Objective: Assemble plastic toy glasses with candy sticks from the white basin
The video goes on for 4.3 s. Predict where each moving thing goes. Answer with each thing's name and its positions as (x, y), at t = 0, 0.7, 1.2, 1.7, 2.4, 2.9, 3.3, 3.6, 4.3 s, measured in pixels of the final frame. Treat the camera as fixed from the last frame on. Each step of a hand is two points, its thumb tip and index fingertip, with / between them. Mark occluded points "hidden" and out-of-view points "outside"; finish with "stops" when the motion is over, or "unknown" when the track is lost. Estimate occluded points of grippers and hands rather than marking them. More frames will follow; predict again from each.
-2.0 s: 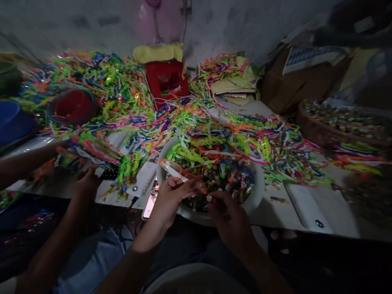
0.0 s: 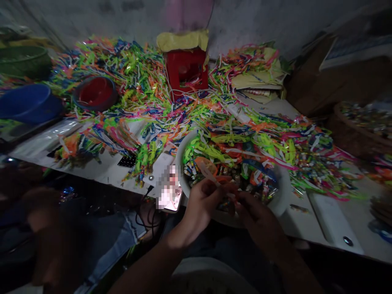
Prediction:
orange and white plastic toy glasses: (214, 177) (203, 172) hidden hidden hidden hidden hidden hidden hidden
wrapped candy stick: (235, 200) (227, 196) hidden hidden hidden hidden hidden hidden hidden
green and white plastic toy glasses: hidden hidden hidden (197, 146) (217, 182) (229, 189) (226, 190) (212, 205) (212, 177)
wrapped candy stick: hidden hidden hidden (242, 199) (244, 198) (258, 206) (256, 208) (242, 218) (238, 196)
left hand: (232, 186)/(233, 185) (215, 178)/(215, 173) (159, 147)/(154, 137) (195, 153)/(198, 141) (220, 188)/(214, 176) (173, 179)/(175, 175) (174, 175)/(174, 170) (196, 200)/(205, 185) (222, 177)/(215, 163)
right hand: (235, 204)/(228, 199) (234, 197)/(226, 191) (233, 207)/(229, 203) (242, 205)/(240, 202) (232, 202)/(232, 209) (239, 206)/(251, 218) (238, 207)/(251, 220) (229, 221)/(238, 228) (238, 203)/(230, 198)

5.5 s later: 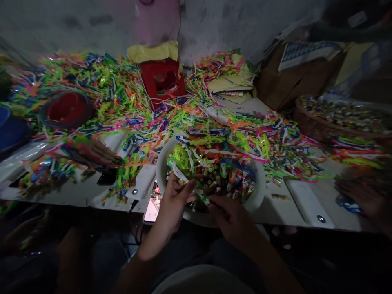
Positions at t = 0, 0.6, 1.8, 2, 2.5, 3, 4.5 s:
green and white plastic toy glasses: (189, 182) (188, 184) (133, 161) hidden hidden hidden hidden
yellow-green and white plastic toy glasses: hidden hidden hidden hidden (191, 145) (173, 179) (176, 188)
left hand: (197, 180)/(191, 170) (199, 182)/(193, 168) (141, 161)/(135, 149) (167, 147)/(166, 135) (188, 147)/(193, 136) (153, 155)/(159, 156) (187, 188)/(180, 188)

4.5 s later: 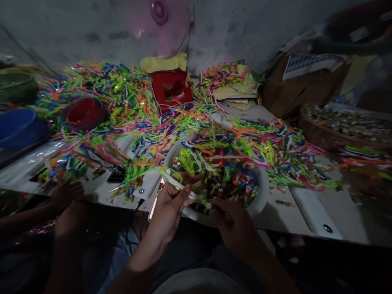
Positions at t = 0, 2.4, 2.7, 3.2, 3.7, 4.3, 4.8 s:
left hand: (194, 187)/(187, 187) (171, 198)/(167, 183) (168, 207)/(162, 186) (169, 205)/(162, 183) (154, 195)/(160, 184) (158, 200)/(158, 188) (147, 178)/(149, 169)
right hand: (212, 210)/(206, 205) (209, 208)/(204, 207) (209, 207)/(204, 207) (208, 207)/(204, 207) (208, 207)/(205, 205) (206, 207)/(203, 205) (203, 196)/(209, 199)

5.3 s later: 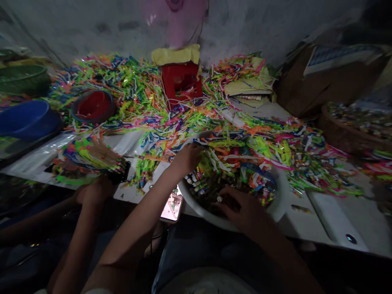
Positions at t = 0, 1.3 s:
pale yellow plastic toy glasses: (206, 158) (222, 190)
wrapped candy stick: (220, 199) (235, 200)
left hand: (200, 157)/(206, 151) (203, 187)/(219, 177)

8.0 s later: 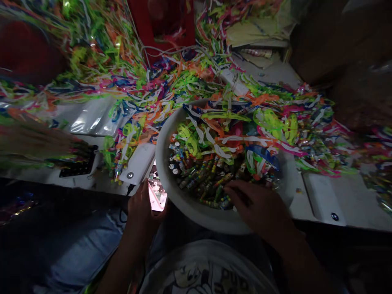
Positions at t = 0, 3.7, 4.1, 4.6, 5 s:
left hand: (164, 203)/(148, 177) (141, 181)/(144, 174) (153, 182)/(151, 167) (153, 186)/(153, 173) (160, 158)/(168, 159)
right hand: (228, 189)/(226, 189) (229, 190)/(226, 190) (228, 189)/(225, 190) (222, 192)/(214, 186) (203, 196)/(201, 192)

